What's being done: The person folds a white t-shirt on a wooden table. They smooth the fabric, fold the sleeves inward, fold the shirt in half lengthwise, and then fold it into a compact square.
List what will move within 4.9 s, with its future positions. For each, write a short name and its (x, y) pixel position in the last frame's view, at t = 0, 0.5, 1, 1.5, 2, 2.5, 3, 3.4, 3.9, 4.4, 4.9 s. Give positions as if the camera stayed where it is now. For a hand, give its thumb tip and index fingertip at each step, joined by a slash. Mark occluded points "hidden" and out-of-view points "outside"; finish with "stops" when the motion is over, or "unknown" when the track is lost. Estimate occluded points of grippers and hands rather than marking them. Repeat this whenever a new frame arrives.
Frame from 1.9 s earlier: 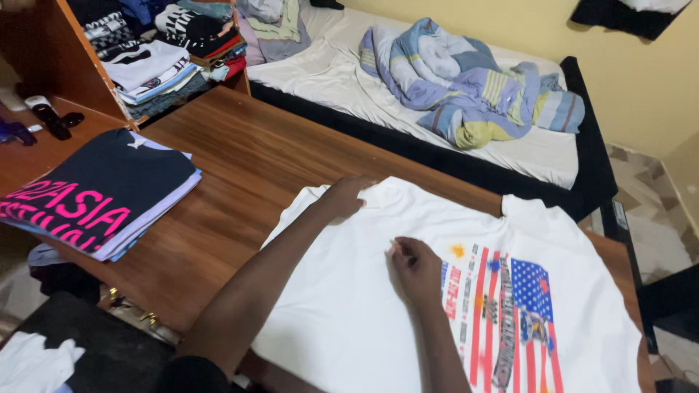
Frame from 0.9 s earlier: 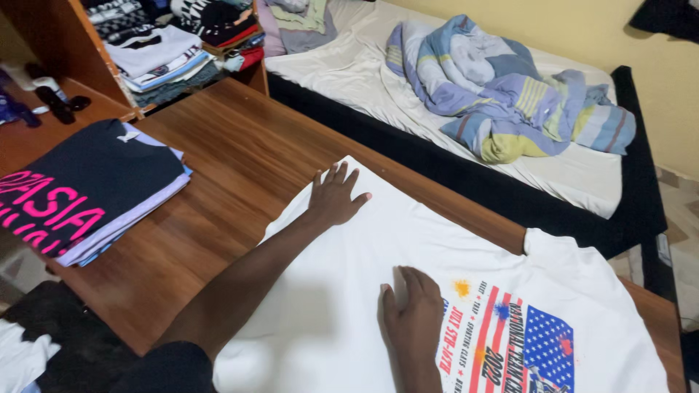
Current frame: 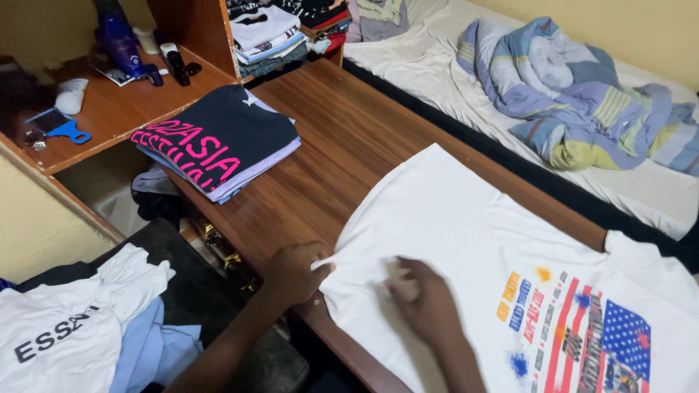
white t-shirt with flag print: (511, 297) (513, 300) (516, 297) (523, 304) (520, 301) (524, 309) (518, 306) (507, 296) (509, 296) (501, 295) (522, 304)
left hand: (335, 264)/(322, 255) (328, 270)/(312, 268) (323, 269)/(304, 265) (333, 272)/(328, 253) (418, 345)/(429, 302) outside outside outside outside outside outside
right hand: (388, 286)/(401, 261) (318, 299)/(325, 279) (319, 304)/(325, 270) (316, 382)/(317, 322) outside outside outside outside outside outside outside

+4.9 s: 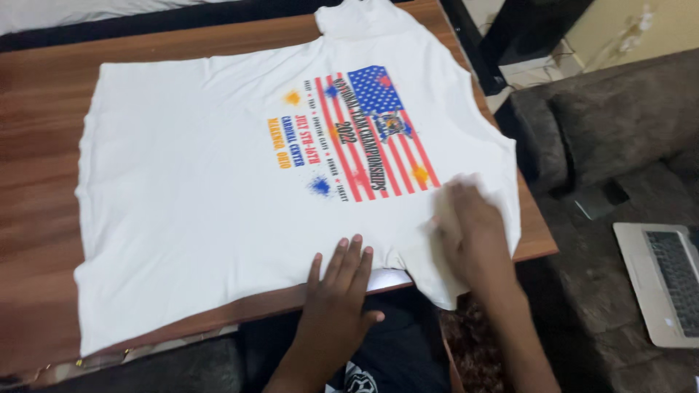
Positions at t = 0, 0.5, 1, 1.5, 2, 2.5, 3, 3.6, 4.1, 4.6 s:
left hand: (383, 318)/(367, 251) (334, 289)/(293, 236) (271, 286)/(233, 257) (211, 249)/(167, 227) (208, 95)/(182, 75) (305, 110)/(288, 82) (209, 101)/(192, 77) (172, 95)/(146, 74) (172, 98)/(145, 76) (228, 129)/(199, 107)
right hand: (445, 227)/(453, 185) (377, 288)/(376, 232) (346, 294)/(349, 228) (341, 290)/(324, 222) (299, 88)/(314, 60) (303, 91)/(313, 60) (305, 92)/(317, 61) (307, 88)/(318, 54) (237, 133)/(263, 95) (236, 130)/(261, 94)

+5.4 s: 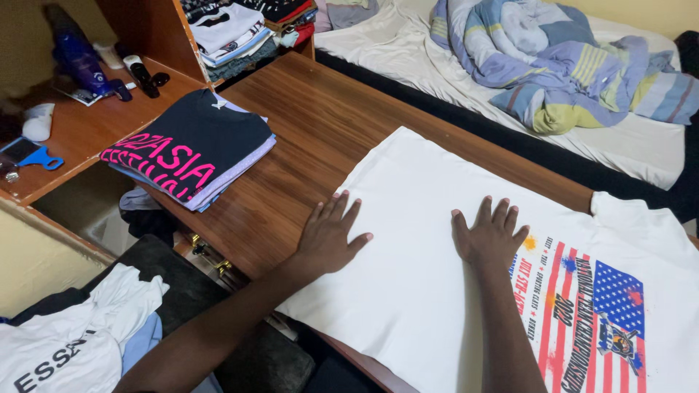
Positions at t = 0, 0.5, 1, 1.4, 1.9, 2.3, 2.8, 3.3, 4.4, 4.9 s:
white t-shirt with flag print: (494, 295) (496, 284) (501, 284) (536, 319) (539, 324) (540, 320) (538, 318) (539, 314) (532, 316) (479, 279)
left hand: (371, 235)/(356, 198) (304, 296)/(287, 273) (367, 332)/(366, 326) outside/(445, 388) outside outside outside/(477, 390) outside (368, 359)/(368, 342) (273, 268)/(272, 253)
right hand: (456, 216)/(491, 199) (420, 184)/(445, 172) (363, 170)/(380, 164) (538, 213)/(524, 205) (569, 247)/(586, 249) (551, 237)/(567, 251) (581, 235)/(586, 238) (566, 236)/(604, 232) (593, 146)/(584, 148) (390, 130)/(399, 127)

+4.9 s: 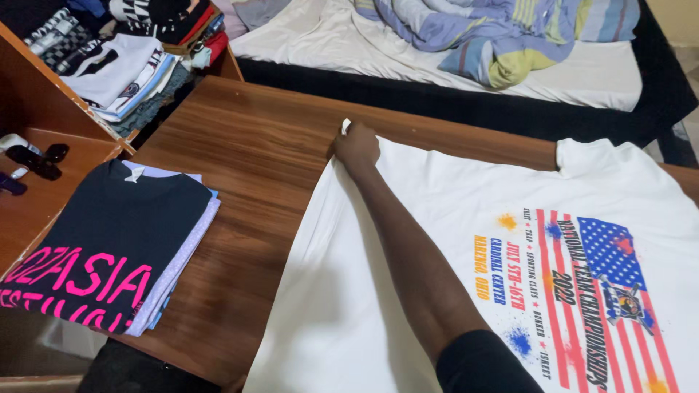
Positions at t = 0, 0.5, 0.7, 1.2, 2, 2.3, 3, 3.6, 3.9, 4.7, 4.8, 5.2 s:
left hand: (254, 343)/(249, 324) (249, 358)/(246, 330) (354, 315)/(342, 275) (325, 239)/(306, 212) (368, 153)/(354, 128) (378, 155)/(358, 128) (329, 287)/(302, 251) (336, 339)/(310, 295) (374, 346)/(345, 299) (357, 358)/(330, 311) (352, 354)/(328, 303) (416, 190)/(411, 175)
right hand: (337, 143)/(346, 136) (346, 145)/(348, 137) (342, 188)/(344, 169) (499, 212)/(527, 183) (501, 213)/(534, 185) (500, 208)/(533, 180) (476, 253)/(489, 222) outside (544, 390)/(575, 328) (615, 266)/(667, 240) (609, 263)/(668, 245) (560, 204)/(584, 183)

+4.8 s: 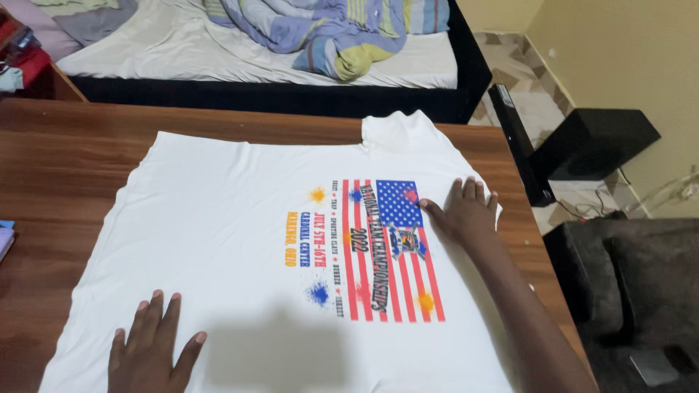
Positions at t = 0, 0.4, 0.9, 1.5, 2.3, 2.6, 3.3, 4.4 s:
left hand: (202, 332)/(174, 291) (256, 170)/(252, 157) (238, 141)/(212, 112) (211, 152)/(196, 131) (210, 141)/(185, 119) (233, 178)/(211, 157) (198, 222)/(177, 197) outside
right hand: (421, 202)/(462, 180) (379, 161)/(400, 142) (381, 156)/(403, 132) (382, 156)/(404, 133) (383, 154)/(405, 131) (383, 154)/(405, 131) (390, 157)/(407, 137) outside

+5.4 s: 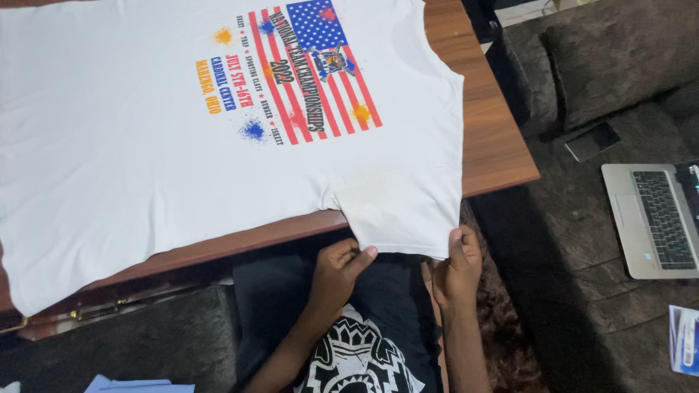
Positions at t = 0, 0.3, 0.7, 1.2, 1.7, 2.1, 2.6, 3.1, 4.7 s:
white t-shirt with flag print: (224, 107) (219, 105) (224, 101) (210, 107) (222, 107) (222, 105) (237, 101) (246, 93) (239, 97)
left hand: (374, 252)/(374, 258) (382, 245)/(376, 230) (377, 244)/(374, 251) (382, 245)/(371, 238) (384, 244)/(380, 235) (382, 251)/(374, 238) (352, 257)/(348, 249) (41, 293)/(39, 304) (30, 205)/outside
right hand: (457, 228)/(448, 228) (456, 230)/(441, 219) (406, 248)/(419, 236) (383, 240)/(377, 224) (396, 238)/(394, 232) (387, 250)/(391, 246) (397, 241)/(394, 234) (446, 225)/(430, 205) (468, 106)/(484, 96)

